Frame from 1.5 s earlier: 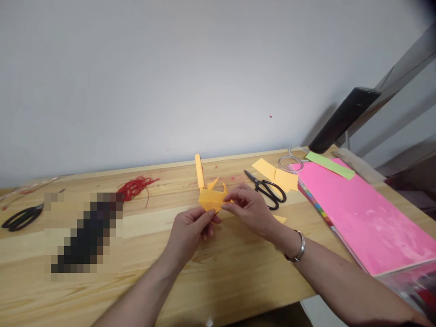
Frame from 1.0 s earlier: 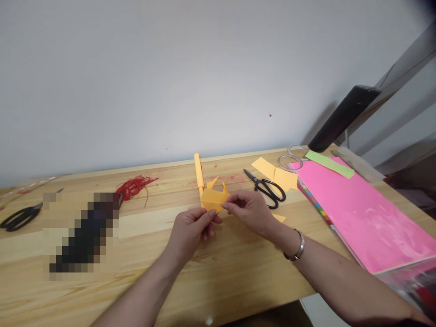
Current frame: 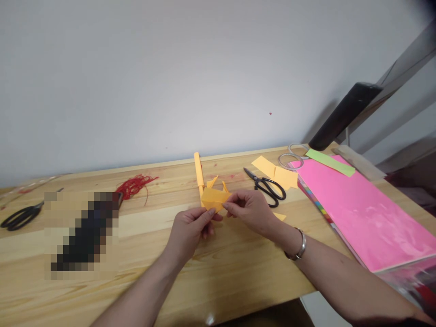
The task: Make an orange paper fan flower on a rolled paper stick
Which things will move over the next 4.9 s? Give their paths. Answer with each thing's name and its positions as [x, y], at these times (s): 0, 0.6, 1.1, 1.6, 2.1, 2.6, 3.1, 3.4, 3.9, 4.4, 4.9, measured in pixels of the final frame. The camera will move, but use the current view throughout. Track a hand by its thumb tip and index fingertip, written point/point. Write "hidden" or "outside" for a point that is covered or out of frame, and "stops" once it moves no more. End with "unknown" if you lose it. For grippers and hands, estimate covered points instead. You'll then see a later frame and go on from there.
right hand: [226, 204]/[227, 210] [226, 205]/[226, 210] [225, 205]/[226, 209] [226, 196]/[227, 189] [219, 207]/[220, 211] [221, 203]/[223, 212] [221, 202]/[222, 208] [220, 203]/[222, 210] [221, 205]/[225, 213] stops

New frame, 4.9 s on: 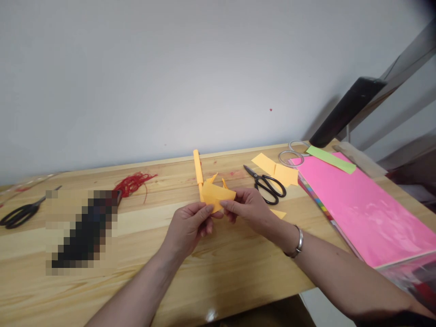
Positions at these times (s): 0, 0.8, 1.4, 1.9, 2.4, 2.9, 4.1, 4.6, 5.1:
folded orange paper piece: [216, 196] [220, 198] [219, 204] [220, 206] [220, 204] [220, 206] [216, 197] [219, 199] [226, 204]
left hand: [215, 207]/[217, 213] [218, 209]/[221, 217] [215, 208]/[213, 221] [209, 207]/[211, 216] [205, 202]/[209, 212] [206, 205]/[210, 216] [217, 210]/[218, 220] [208, 205]/[211, 209] [212, 205]/[215, 213]
right hand: [220, 202]/[225, 211] [218, 205]/[227, 215] [218, 210]/[227, 218] [218, 211]/[224, 217] [220, 208]/[231, 216] [219, 212]/[229, 218] [223, 201]/[235, 210] [224, 210]/[236, 214] [222, 207]/[225, 211]

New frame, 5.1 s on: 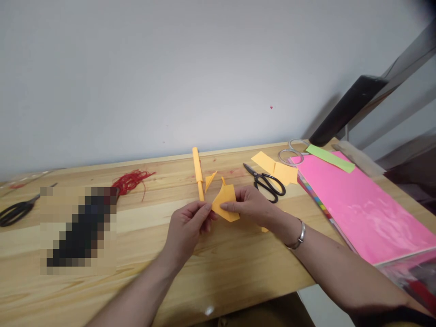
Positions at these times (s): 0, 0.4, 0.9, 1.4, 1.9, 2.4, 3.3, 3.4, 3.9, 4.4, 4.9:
folded orange paper piece: [225, 203] [225, 202] [214, 194] [211, 193] [207, 189] [211, 192] [203, 187] stops
black scissors: [264, 182] [264, 182] [250, 171] [263, 183] [264, 217] [272, 195] [244, 206] stops
left hand: [211, 204]/[214, 211] [220, 211]/[219, 220] [213, 203]/[215, 210] [209, 201]/[213, 210] [206, 200]/[210, 207] [208, 200]/[212, 208] [202, 197]/[204, 203] stops
right hand: [222, 205]/[224, 209] [222, 207]/[231, 213] [250, 180]/[250, 185] [278, 191]/[273, 188] [262, 241]/[262, 232] [262, 206]/[262, 196] [235, 217]/[236, 218] [236, 218]/[237, 220] stops

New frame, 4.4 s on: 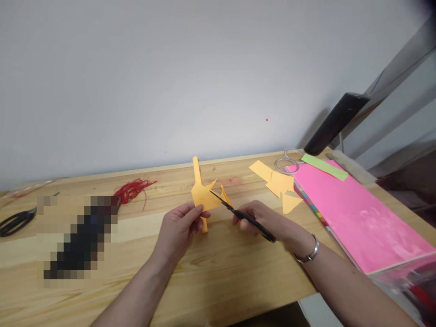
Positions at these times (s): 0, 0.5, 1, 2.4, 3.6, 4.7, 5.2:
folded orange paper piece: [206, 197] [204, 197] [204, 196] [211, 202] [214, 204] [216, 207] [219, 209]
left hand: [205, 206]/[206, 212] [204, 206]/[205, 211] [204, 206]/[205, 212] [209, 209]/[210, 219] [210, 213]/[211, 221] [214, 214]/[214, 221] [216, 217]/[216, 223]
right hand: [235, 227]/[235, 227] [235, 229]/[236, 229] [234, 225]/[238, 231] stops

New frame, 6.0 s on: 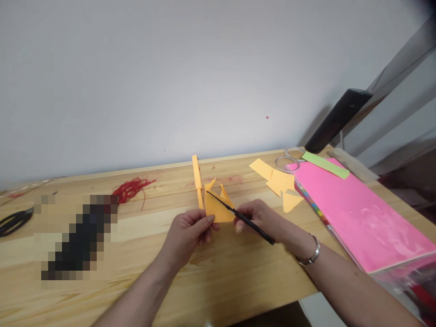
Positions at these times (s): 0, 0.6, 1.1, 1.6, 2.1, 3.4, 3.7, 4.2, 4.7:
folded orange paper piece: [217, 208] [217, 206] [202, 197] [201, 198] [201, 198] [211, 203] [218, 215] [219, 220] [219, 221]
black scissors: [240, 216] [242, 212] [246, 206] [241, 213] [240, 214] [245, 207] [246, 213] [246, 216] [246, 217]
left hand: [215, 216]/[216, 223] [214, 216]/[215, 221] [204, 206]/[205, 210] [204, 207]/[205, 209] [205, 207]/[206, 208] [210, 210]/[211, 214] [213, 215]/[212, 225] [215, 217]/[215, 225] [214, 218]/[214, 226]
right hand: [234, 228]/[241, 231] [233, 223]/[245, 226] [234, 210]/[241, 215] [231, 221]/[241, 224] [231, 223]/[242, 226] [234, 213]/[244, 217] [236, 224]/[254, 225] [237, 224]/[256, 229] [236, 228]/[257, 226]

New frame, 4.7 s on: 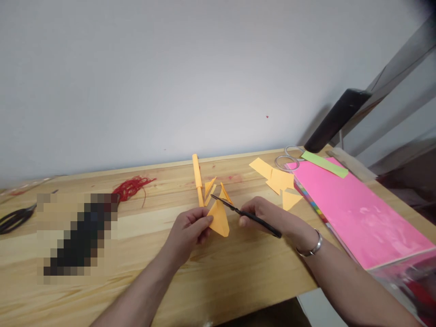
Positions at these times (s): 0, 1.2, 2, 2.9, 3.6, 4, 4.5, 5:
folded orange paper piece: [219, 219] [220, 208] [224, 216] [227, 213] stops
black scissors: [246, 214] [259, 190] stops
left hand: [215, 216]/[214, 224] [217, 215]/[219, 216] [224, 223]/[224, 224] [217, 216]/[219, 226] [223, 223]/[220, 215] [222, 222]/[220, 214] [223, 221]/[220, 204] [222, 221]/[219, 204]
right hand: [236, 225]/[257, 223] [239, 197]/[237, 198] [226, 222]/[222, 216] [228, 219]/[223, 212] stops

